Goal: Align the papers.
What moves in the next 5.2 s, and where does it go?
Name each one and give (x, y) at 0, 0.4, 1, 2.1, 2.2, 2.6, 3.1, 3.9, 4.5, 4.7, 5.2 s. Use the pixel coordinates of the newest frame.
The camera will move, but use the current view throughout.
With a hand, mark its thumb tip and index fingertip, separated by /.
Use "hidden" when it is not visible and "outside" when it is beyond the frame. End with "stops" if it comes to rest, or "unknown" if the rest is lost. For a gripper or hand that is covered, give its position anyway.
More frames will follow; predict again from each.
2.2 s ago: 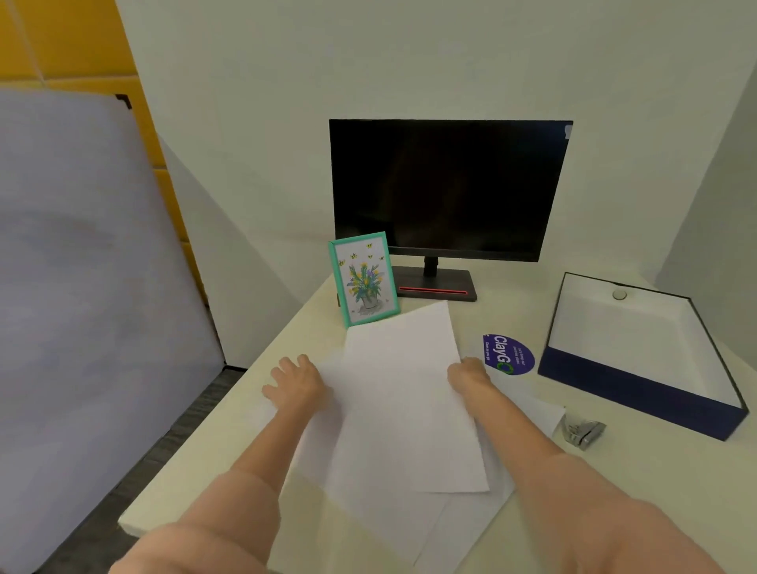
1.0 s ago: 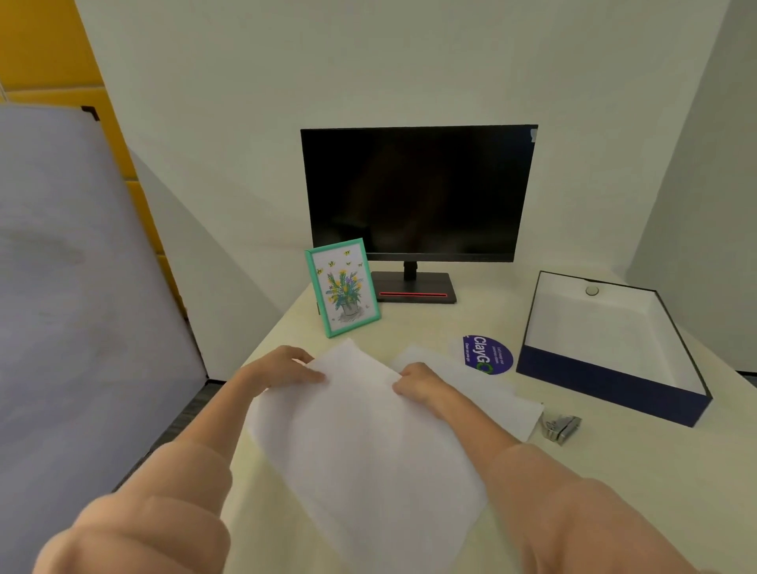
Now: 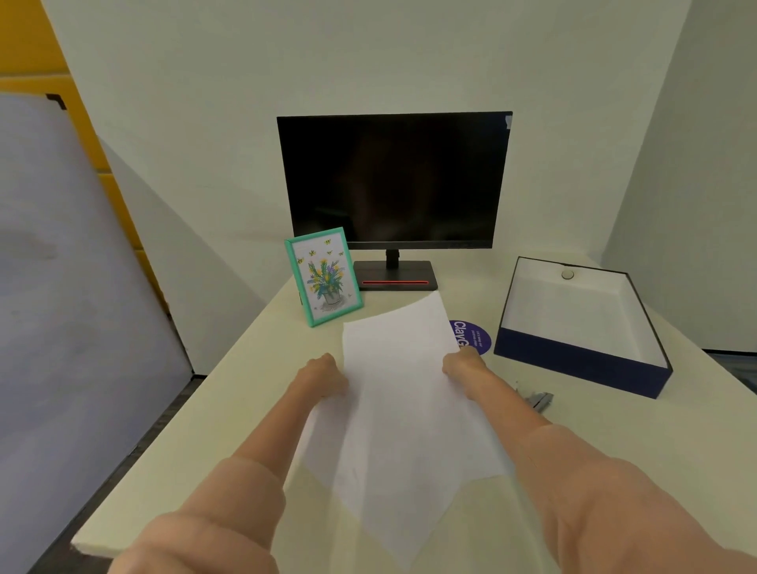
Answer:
stack of white paper sheets: (405, 420) (405, 418) (408, 412) (410, 442) (409, 438) (404, 381) (404, 425) (407, 428) (403, 426) (403, 429) (391, 330)
left hand: (337, 386)/(329, 374) (330, 394)/(328, 389) (353, 403)/(341, 410) (381, 383)/(362, 378) (376, 386)/(367, 372) (356, 358)/(360, 338) (367, 397)/(353, 370) (385, 412)/(356, 382) (369, 366)/(354, 366) (371, 356)/(358, 366) (340, 301)/(346, 286)
right hand: (446, 368)/(457, 358) (446, 368)/(456, 358) (451, 368)/(456, 359) (479, 434)/(474, 448) (481, 429)/(481, 449) (450, 364)/(462, 361) (457, 398)/(471, 385) (458, 387)/(464, 391) (464, 389)/(465, 389) (456, 393)/(457, 392) (439, 316)/(433, 310)

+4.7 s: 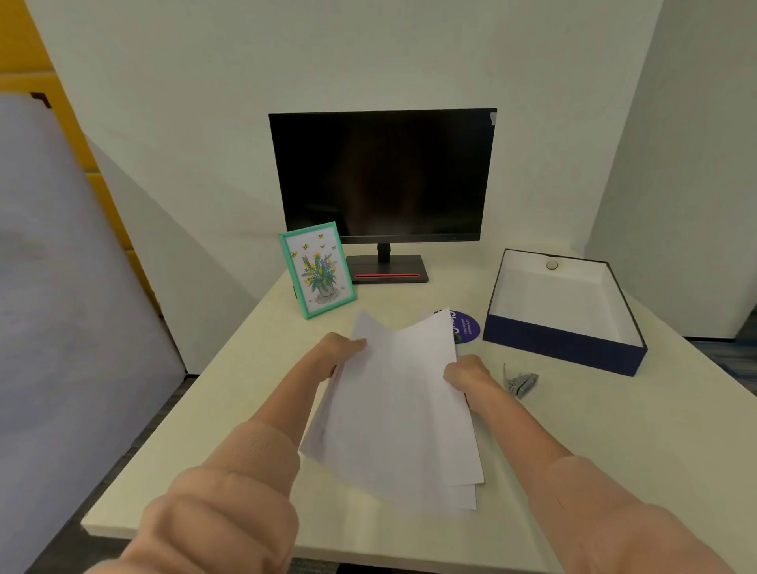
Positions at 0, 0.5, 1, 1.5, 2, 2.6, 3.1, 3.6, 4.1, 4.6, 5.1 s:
stack of white paper sheets: (397, 412) (384, 317) (381, 291) (383, 293) (381, 291) (390, 269) (398, 291) (391, 319) (386, 319) (392, 330) (367, 275)
left hand: (366, 343)/(353, 354) (335, 290)/(340, 276) (328, 267)/(306, 242) (331, 246)/(314, 193) (328, 235)/(301, 188) (385, 209)/(388, 201) (311, 244)/(290, 227) (312, 290)/(310, 247) (304, 289)/(307, 253) (423, 281)/(415, 215) (374, 215)/(373, 206)
right hand: (447, 376)/(448, 376) (430, 303)/(424, 297) (420, 265)/(433, 243) (432, 232)/(433, 185) (446, 228)/(432, 189) (432, 210)/(424, 198) (473, 263)/(472, 250) (464, 281)/(460, 237) (465, 275)/(456, 242) (453, 274)/(437, 250) (448, 278)/(457, 257)

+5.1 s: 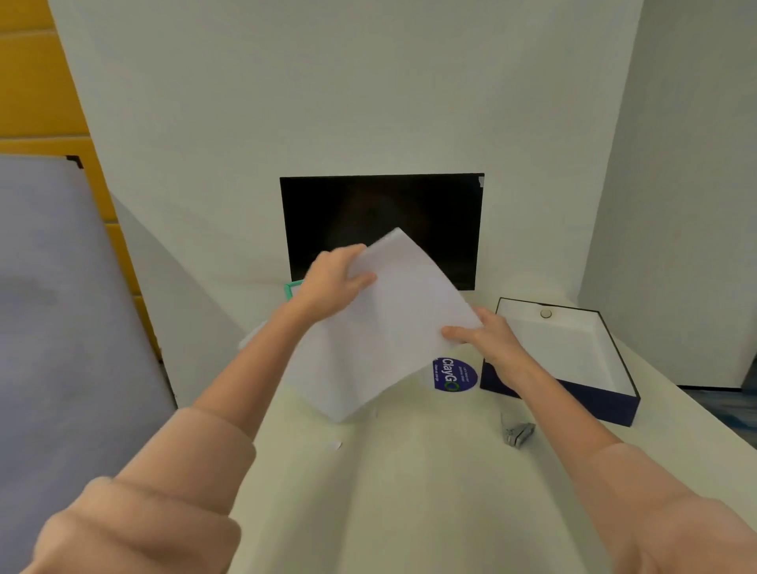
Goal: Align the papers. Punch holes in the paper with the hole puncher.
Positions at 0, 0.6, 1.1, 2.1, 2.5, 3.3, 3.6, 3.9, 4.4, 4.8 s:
stack of white paper sheets: (367, 325) (393, 350) (390, 350) (403, 473) (407, 486) (405, 484) (402, 484) (407, 484) (408, 485) (410, 475)
small metal hole puncher: (518, 434) (518, 434) (518, 434) (518, 434) (518, 434) (518, 434) (518, 434) (504, 421) (481, 401) (395, 373)
left hand: (373, 271)/(373, 262) (344, 298)/(317, 270) (337, 287)/(335, 253) (339, 395)/(349, 370) (349, 408)/(355, 380) (348, 397)/(338, 389) (347, 397)/(345, 402) stops
right hand: (442, 328)/(451, 308) (447, 294)/(468, 255) (452, 284)/(439, 251) (443, 385)/(427, 366) (445, 410)/(431, 381) (396, 391)/(386, 386) (393, 392)/(386, 379) (472, 393)/(477, 379) (466, 392)/(479, 398) (381, 354)/(391, 368)

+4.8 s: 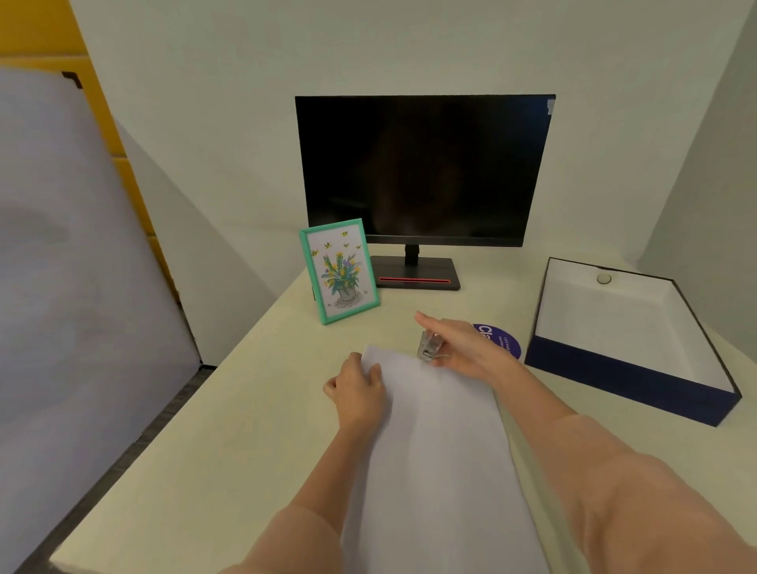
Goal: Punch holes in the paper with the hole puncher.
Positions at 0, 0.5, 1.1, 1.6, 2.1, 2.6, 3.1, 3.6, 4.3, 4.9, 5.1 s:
small metal hole puncher: (431, 346) (399, 334) (393, 348) (385, 348) stops
left hand: (366, 364)/(365, 371) (366, 364)/(364, 370) (367, 364)/(364, 370) (366, 364)/(359, 355) (369, 364)/(359, 352) (369, 363)/(357, 350) (369, 376)/(360, 346) (370, 377)/(360, 343) (373, 370)/(363, 345) stops
right hand: (411, 318)/(422, 336) (395, 345)/(394, 317) (397, 356)/(386, 336) (386, 348)/(379, 339) (380, 345)/(373, 339) (371, 340)/(371, 341) (368, 340)/(371, 342) (371, 344)/(378, 339) (376, 352)/(372, 338) stops

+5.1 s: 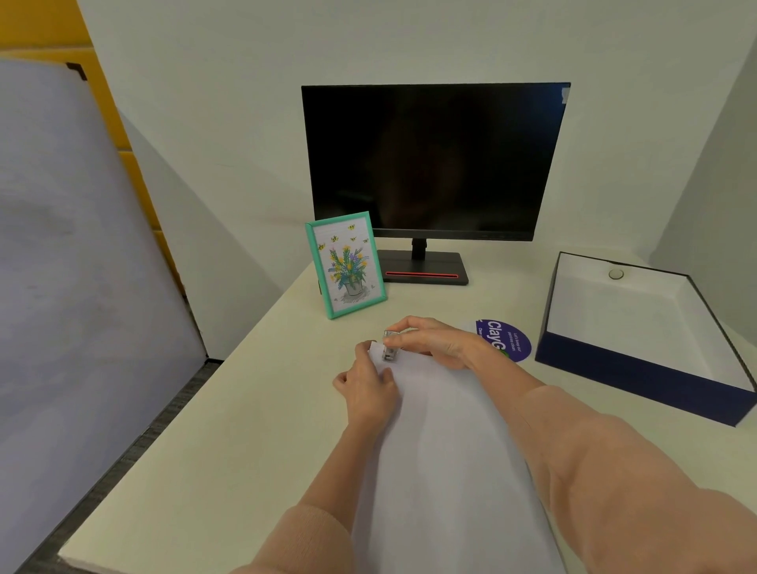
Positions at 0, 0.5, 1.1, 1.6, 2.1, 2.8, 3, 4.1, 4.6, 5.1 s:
small metal hole puncher: (390, 347) (393, 346) (435, 348) (431, 352) (430, 352) (429, 353) (429, 356) (430, 353) stops
right hand: (383, 344)/(385, 335) (385, 348)/(386, 335) (426, 345)/(427, 342) (422, 342)/(423, 342) (424, 342)/(423, 340) (421, 339)/(421, 341) (419, 344)/(425, 344) (423, 349)/(423, 342) (422, 342)/(425, 341) (427, 350)/(422, 340)

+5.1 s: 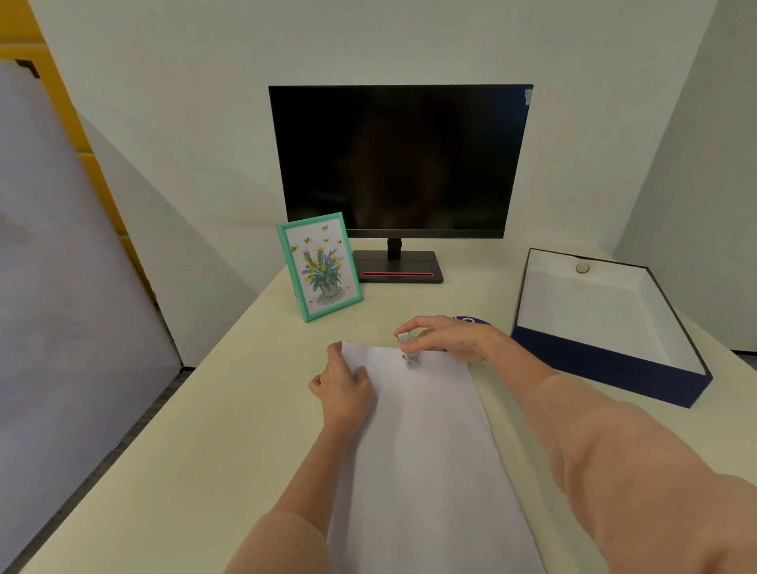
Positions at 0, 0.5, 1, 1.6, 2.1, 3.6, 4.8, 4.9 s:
small metal hole puncher: (409, 349) (441, 351) (452, 350) (452, 351) (451, 351) (448, 349) hidden hidden
right hand: (402, 348)/(398, 339) (428, 335)/(428, 339) (439, 335)/(436, 341) (440, 337)/(436, 341) (436, 330)/(444, 338) (437, 335)/(445, 340) (489, 359)/(479, 347) (477, 365)/(471, 342)

